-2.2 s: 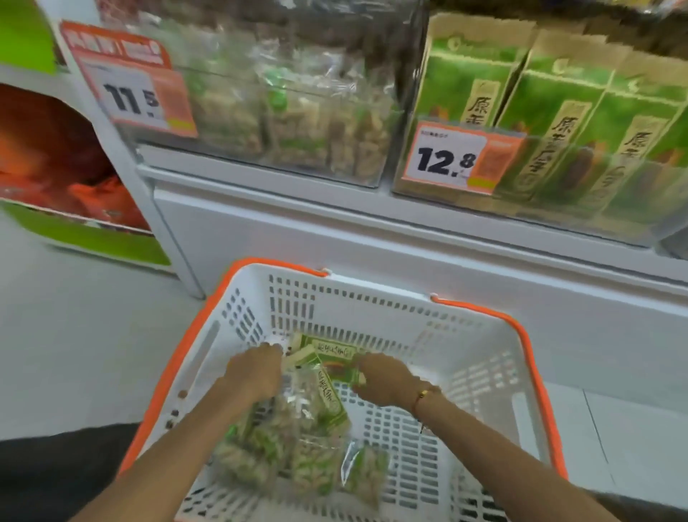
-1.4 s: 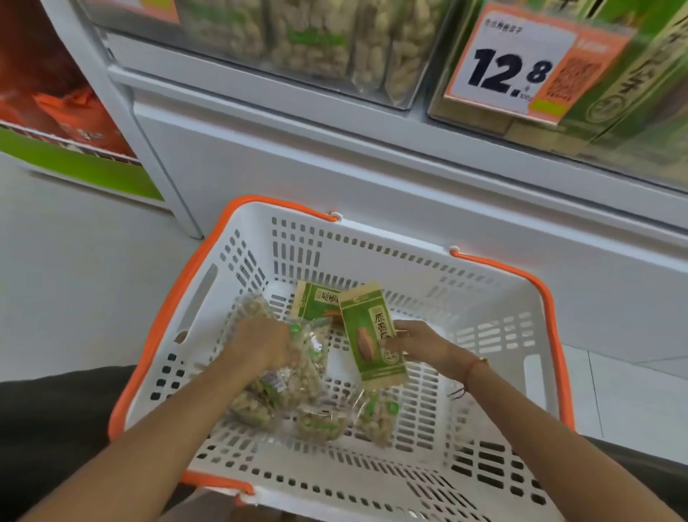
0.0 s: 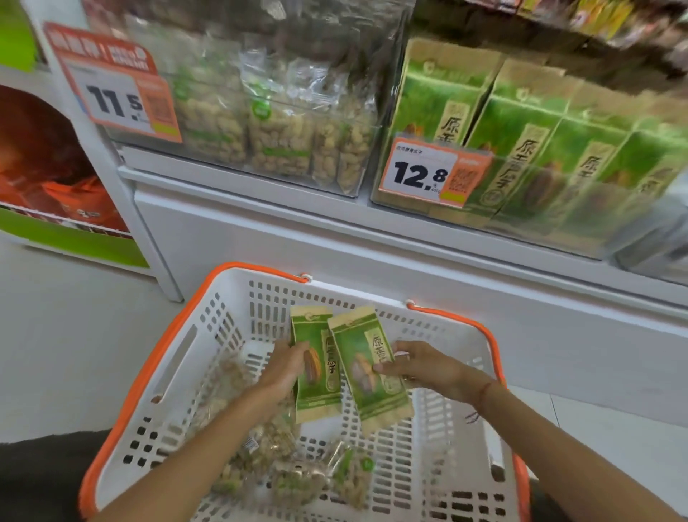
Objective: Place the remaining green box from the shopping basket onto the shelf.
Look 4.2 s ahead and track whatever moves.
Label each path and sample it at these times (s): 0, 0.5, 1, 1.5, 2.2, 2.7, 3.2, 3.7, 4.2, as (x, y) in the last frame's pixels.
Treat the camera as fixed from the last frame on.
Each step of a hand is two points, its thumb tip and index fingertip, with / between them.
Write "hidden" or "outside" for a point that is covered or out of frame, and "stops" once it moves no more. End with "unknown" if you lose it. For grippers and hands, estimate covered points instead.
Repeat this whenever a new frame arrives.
green sunflower seed box: (315, 363) (466, 302) outside outside outside hidden hidden hidden hidden
green sunflower seed box: (369, 368) (523, 295) outside outside outside (684, 156) (637, 180) (632, 187) (617, 201)
left hand: (308, 342)/(314, 351) (507, 276)/(481, 256) outside outside outside outside outside/(660, 86) (675, 153)/outside (653, 144)/outside
right hand: (374, 367)/(374, 364) (510, 297)/(500, 289) outside outside outside outside (685, 138)/(680, 90) (670, 164)/outside (668, 173)/outside

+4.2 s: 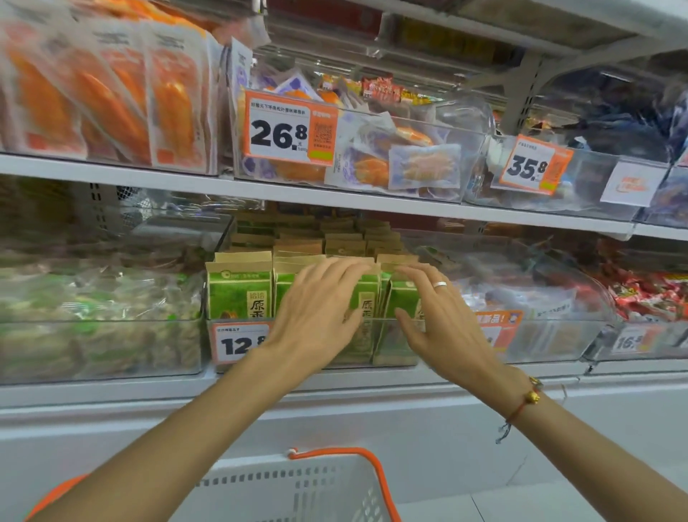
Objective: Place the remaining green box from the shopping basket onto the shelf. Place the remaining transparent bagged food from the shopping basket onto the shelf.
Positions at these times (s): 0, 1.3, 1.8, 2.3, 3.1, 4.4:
clear bag of peanuts: hidden outside outside outside outside (110, 500)
clear bag of peanuts: hidden outside outside outside outside (124, 520)
left hand: (370, 301)/(378, 254) outside outside outside outside (131, 496)/(132, 482)
right hand: (395, 312)/(394, 271) outside outside outside outside (147, 512)/(175, 495)

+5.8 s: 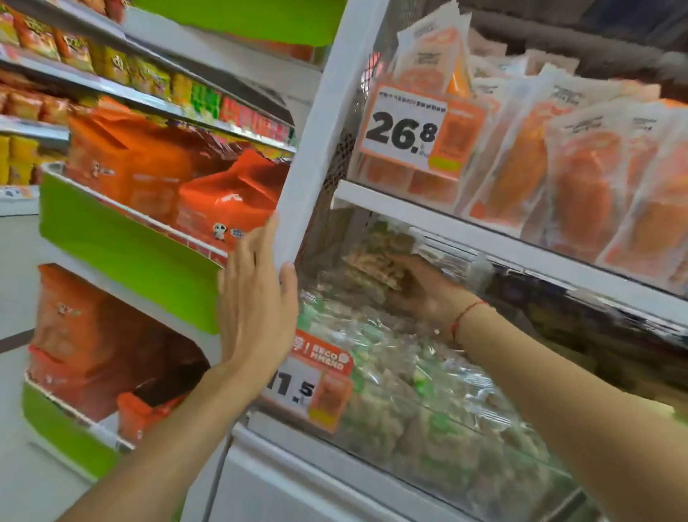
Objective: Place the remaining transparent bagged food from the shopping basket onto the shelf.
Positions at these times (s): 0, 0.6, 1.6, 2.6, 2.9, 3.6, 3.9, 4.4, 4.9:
clear bag of peanuts: (376, 267) (354, 255) (362, 258) stops
left hand: (287, 262)/(270, 210) (288, 263)/(274, 215) (325, 297)/(324, 254) outside outside outside outside outside outside/(496, 404)
right hand: (381, 253)/(373, 258) (359, 254)/(380, 257) (398, 309)/(397, 290) outside outside outside outside outside outside/(539, 491)

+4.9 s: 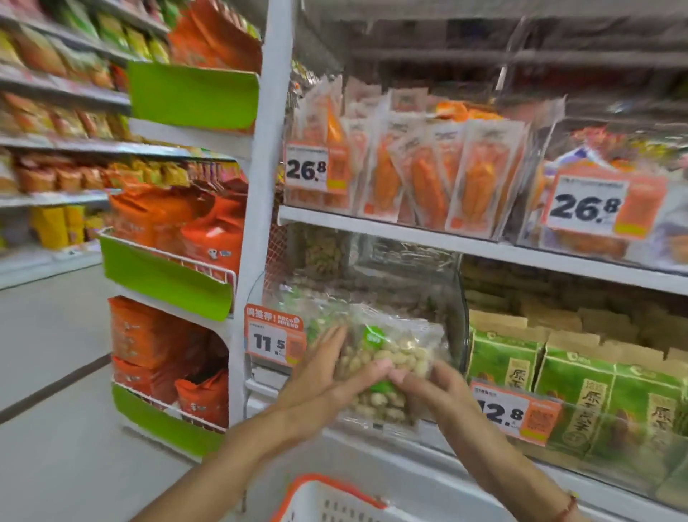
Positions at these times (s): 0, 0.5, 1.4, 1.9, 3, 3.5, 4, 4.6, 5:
clear bag of peanuts: (389, 368) (335, 271) (316, 262) (309, 264) (308, 262) (312, 270) stops
left hand: (387, 370)/(365, 324) (260, 262)/(242, 233) (262, 267)/(243, 235) (255, 277)/(240, 238) (257, 272)/(241, 234) (351, 450)/(355, 430) outside outside outside
right hand: (388, 387)/(383, 363) (332, 262)/(337, 279) (307, 258)/(321, 257) (323, 260)/(325, 262) (316, 275)/(332, 270) (400, 481)/(390, 460) outside outside outside

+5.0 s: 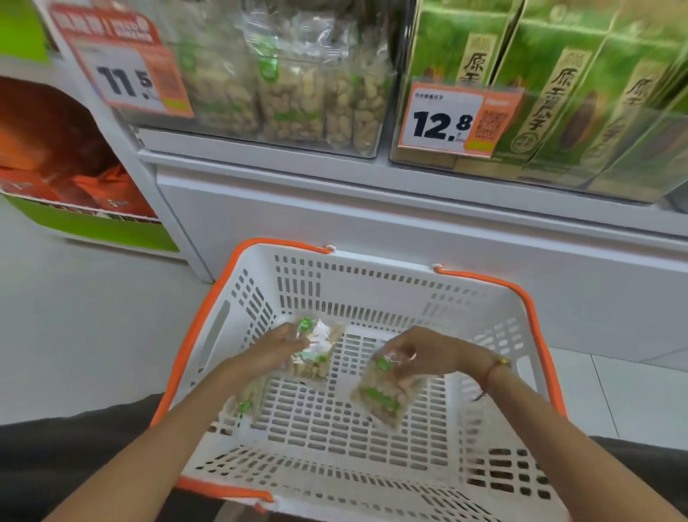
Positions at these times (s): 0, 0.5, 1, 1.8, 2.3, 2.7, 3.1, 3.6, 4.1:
clear bag of peanuts: (314, 350) (326, 330) hidden hidden hidden hidden hidden hidden hidden
clear bag of peanuts: (385, 390) (360, 337) (316, 180) outside outside outside outside stops
left hand: (312, 339)/(303, 324) (365, 328)/(359, 321) (315, 204)/(308, 157) outside outside outside outside (264, 249)/(274, 251) (257, 369)/(258, 364)
right hand: (390, 376)/(371, 362) (360, 322)/(364, 297) (318, 193)/(319, 170) outside outside outside outside (319, 295)/(315, 288) (299, 349)/(316, 350)

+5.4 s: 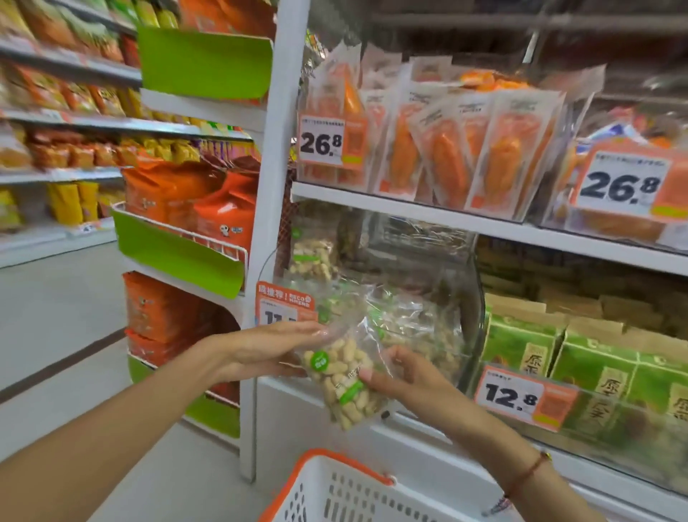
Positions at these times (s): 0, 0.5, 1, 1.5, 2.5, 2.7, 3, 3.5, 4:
clear bag of peanuts: (344, 377) (304, 233) (303, 247) (296, 245) (312, 259) stops
left hand: (336, 333)/(341, 337) (305, 241)/(302, 226) (305, 268)/(285, 225) (293, 263)/(289, 216) (318, 266)/(318, 241) (318, 267)/(318, 240) (317, 268)/(317, 241) (316, 258)/(319, 239) (300, 251)/(316, 237)
right hand: (358, 371)/(364, 365) (312, 237)/(327, 238) (308, 269)/(319, 259) (297, 266)/(307, 251) (352, 242)/(343, 237) (346, 240)/(340, 232) (367, 248)/(351, 230) (361, 233)/(347, 227) (350, 231)/(342, 233)

